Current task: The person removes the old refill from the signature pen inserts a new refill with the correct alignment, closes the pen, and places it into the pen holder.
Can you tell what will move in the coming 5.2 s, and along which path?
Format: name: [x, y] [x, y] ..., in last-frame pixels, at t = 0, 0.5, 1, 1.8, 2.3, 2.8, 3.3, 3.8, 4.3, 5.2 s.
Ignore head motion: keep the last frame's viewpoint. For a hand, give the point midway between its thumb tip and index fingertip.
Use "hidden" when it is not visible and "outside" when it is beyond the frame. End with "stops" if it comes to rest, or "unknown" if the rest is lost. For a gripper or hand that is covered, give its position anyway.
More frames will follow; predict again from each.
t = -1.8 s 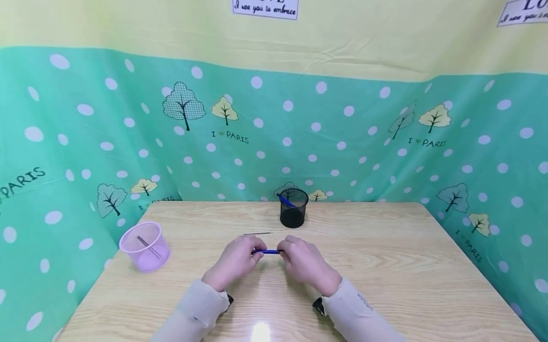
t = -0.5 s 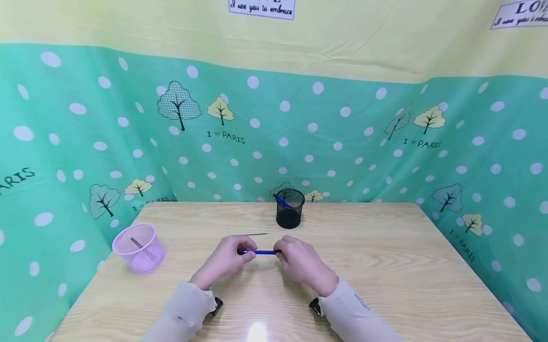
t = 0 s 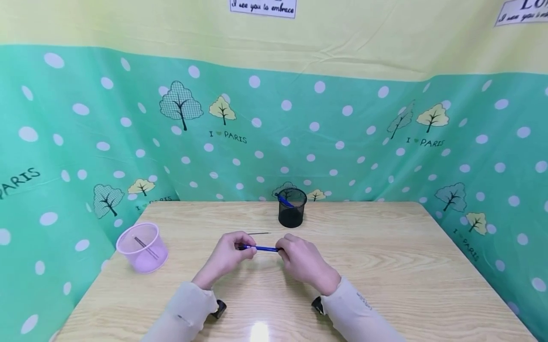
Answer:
blue pen with black grip: [263, 248] [263, 247] [263, 245] [263, 242] [261, 239] [254, 231] [254, 225] [255, 218] [258, 211] [262, 202]
left hand: [251, 251] [251, 249] [251, 244] [251, 240] [246, 236] [238, 228] [238, 221] [239, 214] [243, 207] [246, 198]
right hand: [274, 253] [274, 252] [273, 252] [273, 250] [277, 243] [286, 229] [294, 218] [298, 211] [297, 209] [292, 204]

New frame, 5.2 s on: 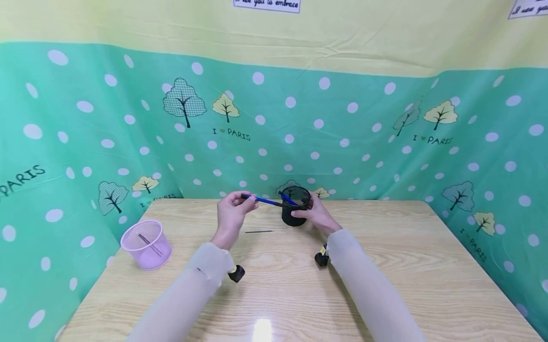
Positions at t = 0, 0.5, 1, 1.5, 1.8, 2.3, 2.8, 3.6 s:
blue pen with black grip: [265, 200] [268, 198] [272, 196] [277, 196] [279, 197] [283, 198] [287, 199] [291, 201]
left hand: [250, 197] [252, 194] [256, 191] [261, 189] [262, 190] [265, 192] [273, 193] [278, 195]

